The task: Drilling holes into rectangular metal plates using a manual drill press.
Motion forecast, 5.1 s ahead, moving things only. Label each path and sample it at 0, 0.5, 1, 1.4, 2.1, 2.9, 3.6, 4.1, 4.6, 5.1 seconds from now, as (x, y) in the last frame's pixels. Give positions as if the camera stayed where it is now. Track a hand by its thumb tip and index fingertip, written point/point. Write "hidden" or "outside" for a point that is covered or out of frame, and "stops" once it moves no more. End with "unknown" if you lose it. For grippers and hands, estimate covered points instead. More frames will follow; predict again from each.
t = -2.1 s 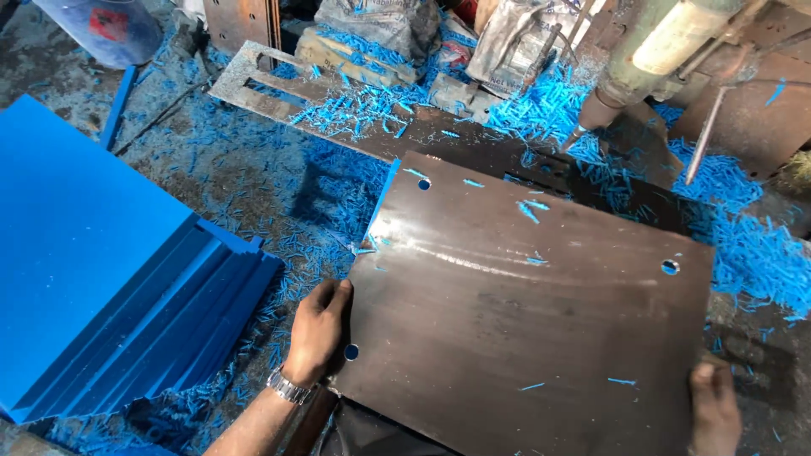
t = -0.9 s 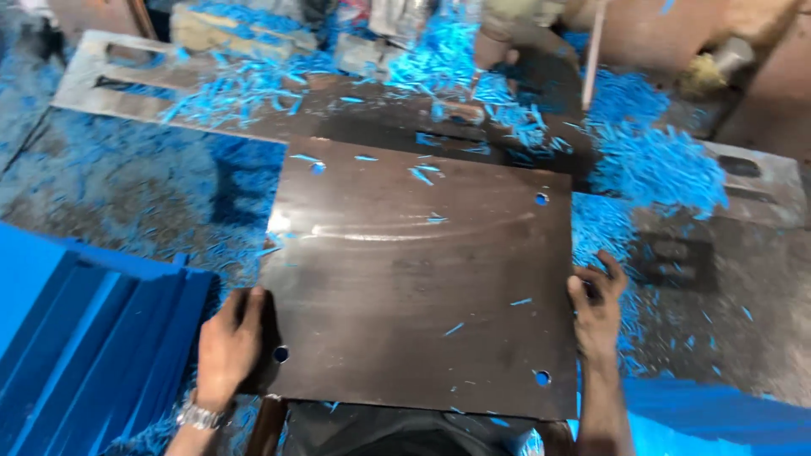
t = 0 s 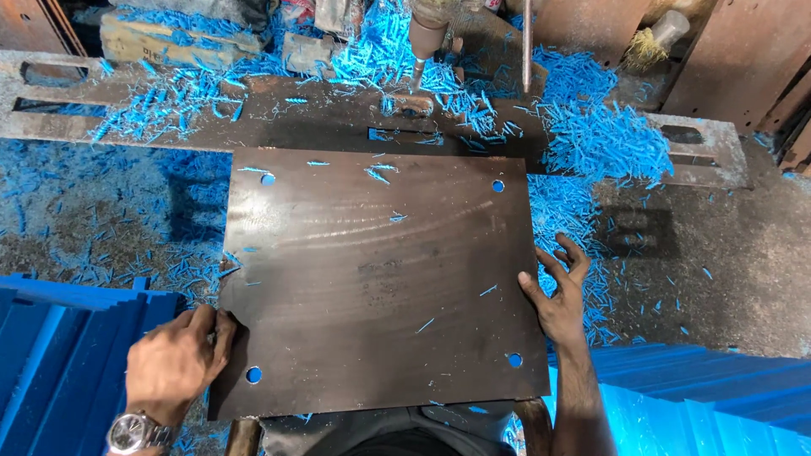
rectangular metal plate with corner holes: (380, 281) (379, 285) (344, 273) (342, 234) (347, 226) (354, 231) stops
drill press feed handle: (527, 25) (527, 25) (527, 25) (527, 25) (527, 25) (527, 25) outside (575, 22) (567, 32) (559, 32)
left hand: (218, 318)/(206, 328) (212, 302)/(203, 315) (189, 328)/(196, 342) (188, 287)/(202, 297) (187, 281)/(184, 287) (414, 127)/(364, 87) stops
right hand: (520, 279)/(532, 252) (535, 324)/(537, 326) (497, 283)/(502, 288) (487, 212)/(505, 221) (518, 228)/(521, 261) (554, 173)/(575, 170) outside (603, 87)/(616, 73) (583, 110)/(597, 91) (571, 116)/(580, 102)

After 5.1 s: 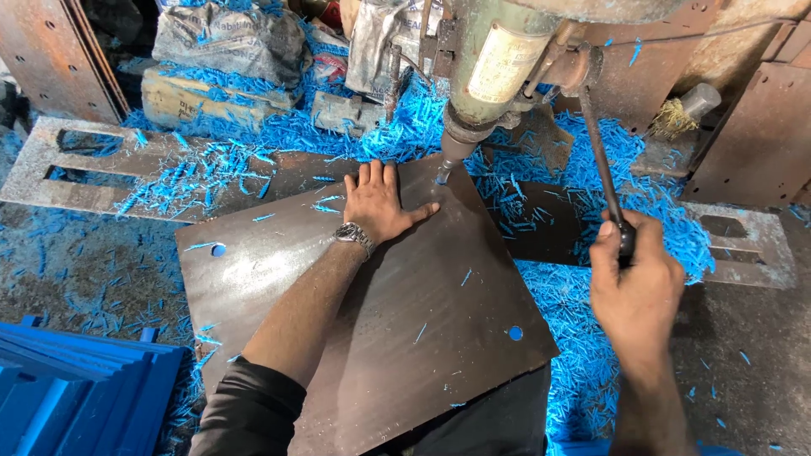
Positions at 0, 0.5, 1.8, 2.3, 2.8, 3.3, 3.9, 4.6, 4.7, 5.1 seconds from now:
drill press feed handle: (596, 139) (592, 139) (585, 123) (579, 124) (575, 125) (574, 124) (566, 130) (559, 135) stops
right hand: (608, 233)/(619, 219) (600, 232)/(608, 219) (583, 176)/(573, 187) (578, 178)/(564, 187) (572, 179)/(559, 188) (564, 174)/(552, 184) (552, 174)/(545, 185) (541, 173)/(542, 183) (541, 172)/(541, 184) (537, 168)/(538, 190)

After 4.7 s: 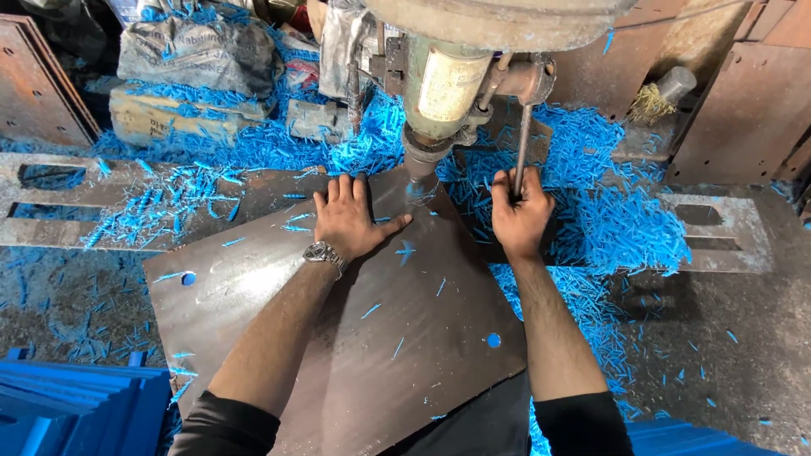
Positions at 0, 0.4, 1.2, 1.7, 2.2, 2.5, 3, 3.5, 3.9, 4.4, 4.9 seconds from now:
drill press feed handle: (523, 133) (523, 128) (521, 130) (517, 127) (515, 127) (517, 127) (517, 124) (517, 118) stops
right hand: (503, 173)/(504, 185) (500, 168)/(502, 190) (498, 182)/(495, 201) (496, 180)/(492, 199) (496, 168)/(493, 185) (497, 169)/(493, 182) (495, 158)/(489, 175) (497, 143)/(490, 163) (493, 132)/(489, 146) (494, 135)/(493, 130) (487, 122)/(494, 123)

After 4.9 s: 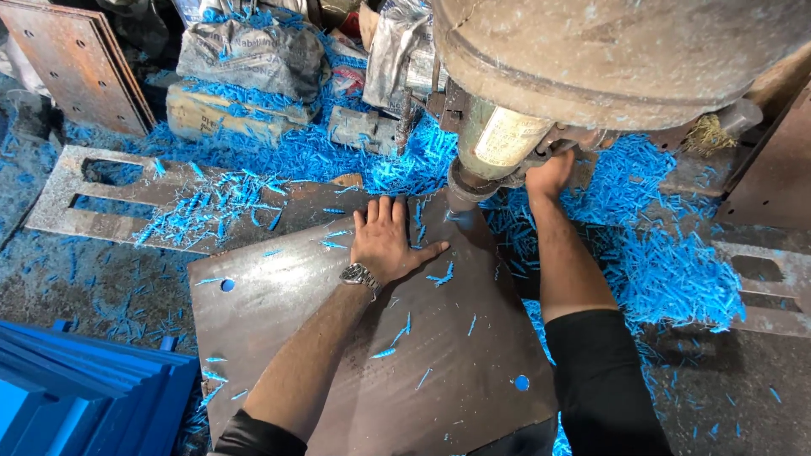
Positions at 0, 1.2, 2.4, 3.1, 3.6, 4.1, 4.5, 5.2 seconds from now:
rectangular metal plate with corner holes: (367, 342) (369, 329) (365, 341) (369, 361) (385, 429) (382, 428) (376, 418) (373, 391)
drill press feed handle: (568, 143) (558, 135) (572, 147) (595, 180) stops
left hand: (445, 247)/(400, 199) (447, 242)/(402, 192) (443, 247)/(398, 197) (450, 263)/(402, 212) (473, 444)/(456, 369) outside outside outside/(264, 429)
right hand: (533, 151)/(541, 152) (532, 136)/(543, 144) (520, 189)/(537, 199) (669, 235)/(612, 219) (516, 319)/(532, 290) (500, 292)/(520, 283) (475, 238)/(491, 226) (553, 322)/(575, 312)

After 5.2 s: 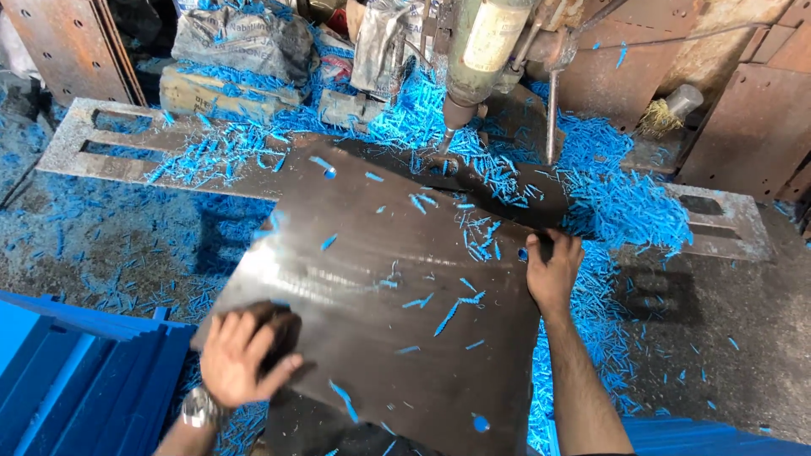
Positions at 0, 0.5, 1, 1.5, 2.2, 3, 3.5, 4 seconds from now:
rectangular metal plate with corner holes: (380, 294) (380, 289) (380, 287) (361, 283) (361, 295) (317, 308) (338, 299) (338, 300)
left hand: (302, 356)/(289, 314) (259, 261)/(255, 233) (242, 249)/(248, 225) (225, 241)/(220, 214) (234, 275)/(235, 282) (187, 310)/(188, 315) (209, 298)/(213, 301) (208, 300)/(211, 302)
right hand: (529, 241)/(547, 233) (512, 309)/(544, 299) (518, 278)/(544, 288) (487, 314)/(523, 309) (487, 420)/(519, 370) (399, 188)/(403, 160) (465, 188)/(474, 173) (508, 167)/(525, 147)

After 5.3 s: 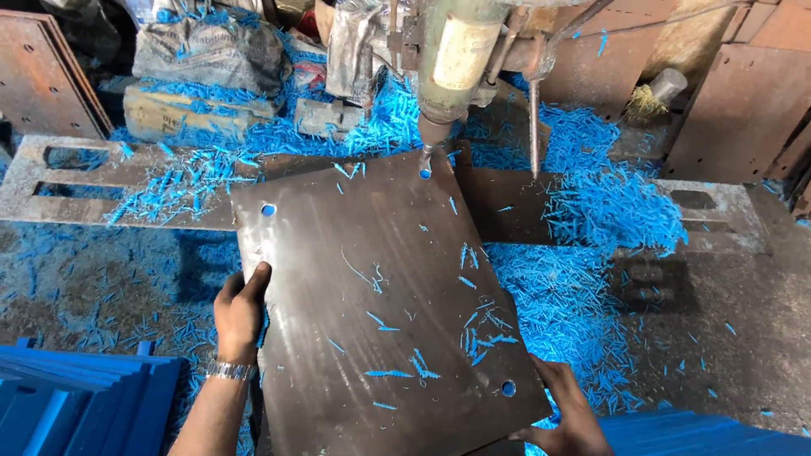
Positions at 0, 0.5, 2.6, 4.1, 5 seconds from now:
drill press feed handle: (533, 99) (533, 99) hidden (559, 126) (552, 112)
left hand: (262, 272)/(257, 278) (265, 273)/(257, 279) (395, 200)/(352, 165) stops

